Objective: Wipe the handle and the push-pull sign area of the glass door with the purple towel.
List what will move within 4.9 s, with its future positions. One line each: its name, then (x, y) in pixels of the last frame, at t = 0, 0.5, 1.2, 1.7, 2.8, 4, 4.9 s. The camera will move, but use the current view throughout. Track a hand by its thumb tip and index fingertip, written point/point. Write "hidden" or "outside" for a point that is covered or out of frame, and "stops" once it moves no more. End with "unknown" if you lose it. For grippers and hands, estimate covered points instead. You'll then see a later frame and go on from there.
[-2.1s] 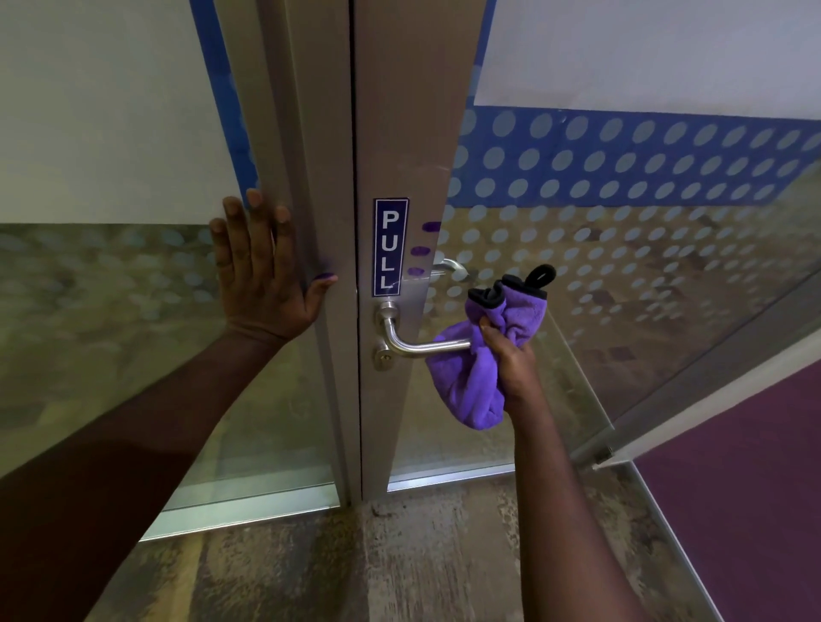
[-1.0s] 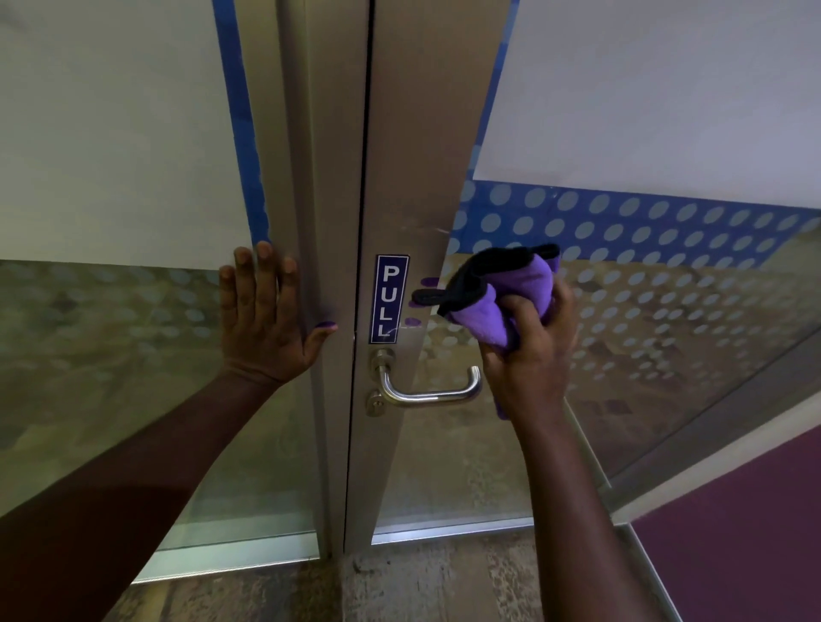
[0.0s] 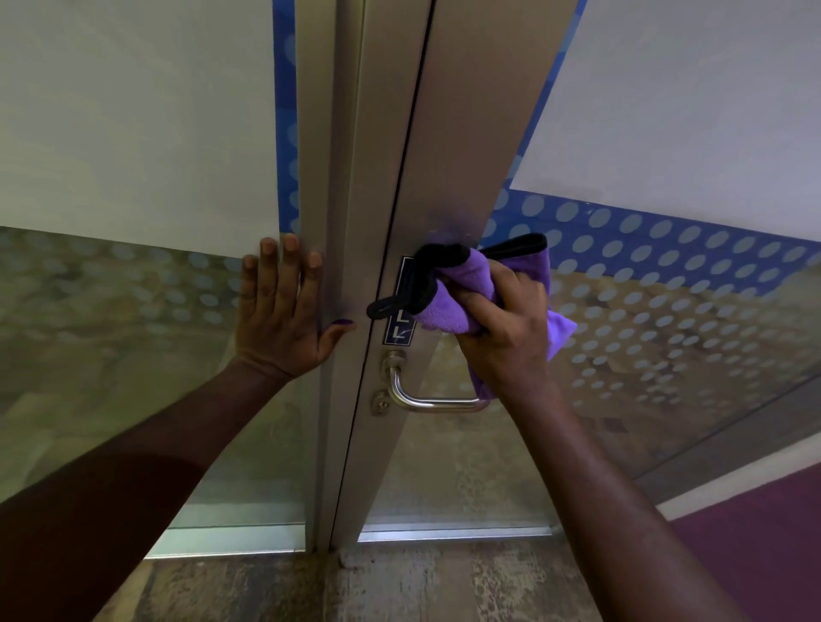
purple towel with black trim: (480, 296) (469, 303) (470, 339) (472, 343) (492, 286) (470, 356) (496, 369)
right hand: (455, 293)/(454, 282) (455, 298)/(446, 299) (435, 338)/(424, 337) (437, 354)/(424, 347) (468, 289)/(460, 282) (441, 366)/(428, 357) (468, 379)/(459, 376)

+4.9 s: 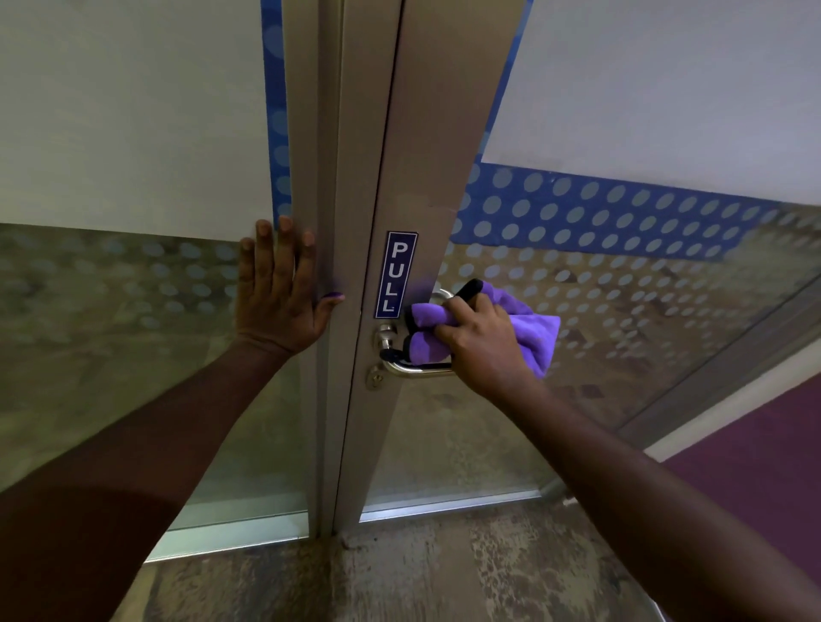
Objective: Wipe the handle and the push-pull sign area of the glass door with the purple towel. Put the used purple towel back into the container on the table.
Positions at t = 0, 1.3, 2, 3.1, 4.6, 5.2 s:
purple towel with black trim: (480, 332) (533, 367) (533, 386) (528, 483) outside outside
left hand: (339, 287)/(301, 230) (339, 283)/(296, 225) (359, 321)/(315, 282) (467, 475)/(468, 449) (511, 612)/outside outside
right hand: (455, 344)/(447, 342) (527, 375)/(512, 353) (530, 402)/(530, 377) (557, 475)/(562, 448) outside outside

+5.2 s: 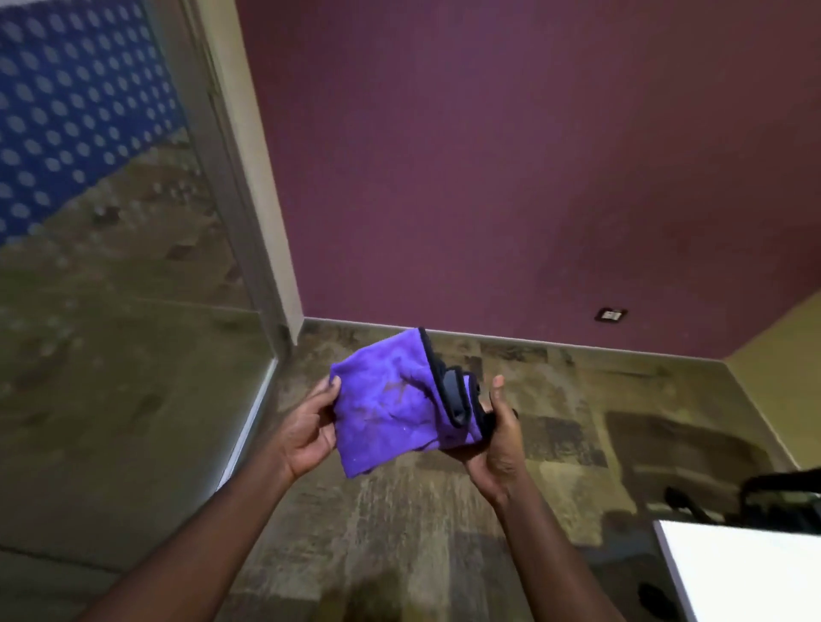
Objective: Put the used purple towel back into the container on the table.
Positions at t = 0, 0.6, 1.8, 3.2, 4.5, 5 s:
purple towel with black trim: (402, 403) (615, 489) outside outside outside outside
left hand: (343, 382)/(354, 372) (578, 458)/(587, 425) outside outside outside outside
right hand: (488, 379)/(443, 384) (653, 505)/(645, 483) outside outside outside outside

